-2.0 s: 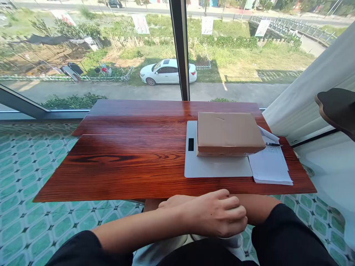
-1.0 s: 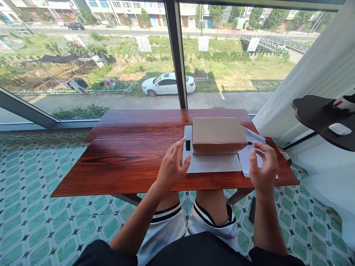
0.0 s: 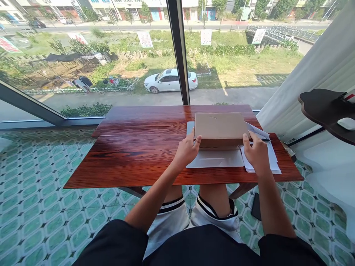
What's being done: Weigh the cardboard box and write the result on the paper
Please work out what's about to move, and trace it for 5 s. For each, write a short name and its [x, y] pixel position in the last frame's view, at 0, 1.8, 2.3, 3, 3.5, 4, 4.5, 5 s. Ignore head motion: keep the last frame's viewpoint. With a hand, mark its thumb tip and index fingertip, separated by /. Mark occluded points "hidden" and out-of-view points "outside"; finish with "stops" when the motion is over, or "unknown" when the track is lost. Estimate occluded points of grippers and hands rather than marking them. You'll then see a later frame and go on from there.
brown cardboard box: [221, 130] [149, 138] [150, 141] [151, 139] stops
left hand: [200, 136]/[196, 127] [120, 143]/[122, 140] [123, 146]/[123, 142] [125, 144]/[124, 140] [144, 144]/[136, 131] [243, 174]/[256, 174] [252, 188]/[262, 187] [254, 186]/[263, 180]
right hand: [245, 135]/[243, 133] [169, 146]/[174, 143] [169, 148]/[174, 144] [168, 147]/[177, 139] [188, 141]/[192, 131] [265, 133]/[266, 127] [270, 142]/[267, 140] [266, 143]/[267, 139]

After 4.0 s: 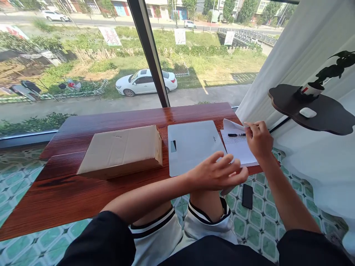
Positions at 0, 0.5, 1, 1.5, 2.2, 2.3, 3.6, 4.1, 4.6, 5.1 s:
black pen: [237, 135] [237, 135] [237, 135] [240, 140] [239, 138] [241, 137] [271, 144] [254, 138] [251, 140] [254, 139]
left hand: [230, 173]/[242, 171] [240, 184]/[249, 181] [242, 181]/[249, 174] [240, 184]/[248, 174] [240, 182]/[247, 174] [240, 182]/[247, 173] [241, 181]/[248, 173] [242, 179]/[247, 173] stops
right hand: [245, 128]/[245, 123] [251, 136]/[248, 134] [248, 138]/[247, 134] [248, 138]/[248, 136] [243, 141]/[246, 139] [246, 139]/[249, 138] [263, 133]/[261, 139] [242, 135]/[246, 139] stops

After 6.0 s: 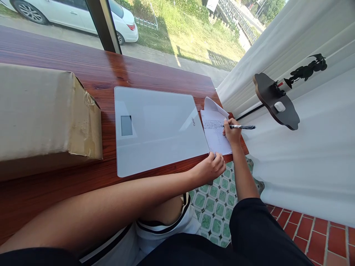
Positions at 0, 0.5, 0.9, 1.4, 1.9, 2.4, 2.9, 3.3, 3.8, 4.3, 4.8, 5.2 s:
black pen: [240, 127] [239, 127] [239, 126] [237, 126] [238, 126] [239, 126] [239, 126] [238, 126] [239, 125] [239, 125] [245, 128] [224, 113]
right hand: [225, 120]/[227, 127] [225, 120]/[226, 127] [223, 121]/[225, 129] [222, 121]/[224, 128] [223, 121]/[224, 128] [223, 120]/[225, 128] [224, 120]/[226, 128] [223, 120]/[225, 128] [224, 121]/[225, 128] [224, 121]/[226, 128] [236, 116]/[232, 122] [230, 118]/[233, 114]

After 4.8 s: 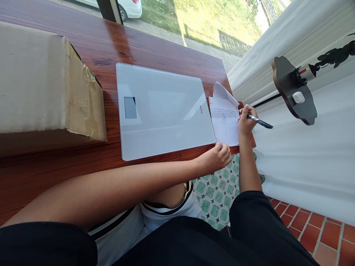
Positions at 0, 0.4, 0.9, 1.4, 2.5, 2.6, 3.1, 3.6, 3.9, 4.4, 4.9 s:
brown cardboard box: [45, 89] [45, 89] [45, 89] [45, 89] [45, 89] [45, 89] [45, 89] outside outside hidden [62, 56]
black pen: [257, 120] [234, 102] [227, 105] [226, 106] stops
left hand: [223, 158]/[230, 152] [223, 158]/[230, 152] [224, 158]/[230, 153] [223, 159]/[229, 153] [183, 174]/[190, 166] [142, 177]/[153, 167] unknown
right hand: [248, 106]/[242, 112] [240, 108]/[244, 104] [239, 108]/[237, 106] [242, 109]/[237, 106] [208, 109]/[198, 115] [182, 115]/[174, 120] [66, 128]/[87, 89] [43, 123]/[88, 94] [48, 118]/[82, 91] [68, 104]/[83, 72] [168, 93]/[163, 68]

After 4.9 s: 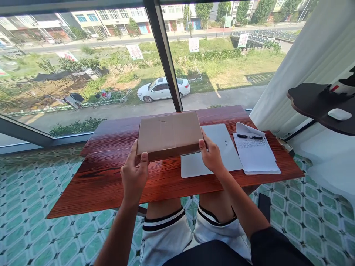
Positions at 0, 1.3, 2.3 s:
brown cardboard box: [170, 135] [212, 132] [214, 133]
left hand: [146, 152]/[135, 141] [192, 145]/[183, 134] [192, 146]/[186, 135]
right hand: [199, 139]/[198, 127] [245, 134]/[235, 131] [246, 133]/[236, 129]

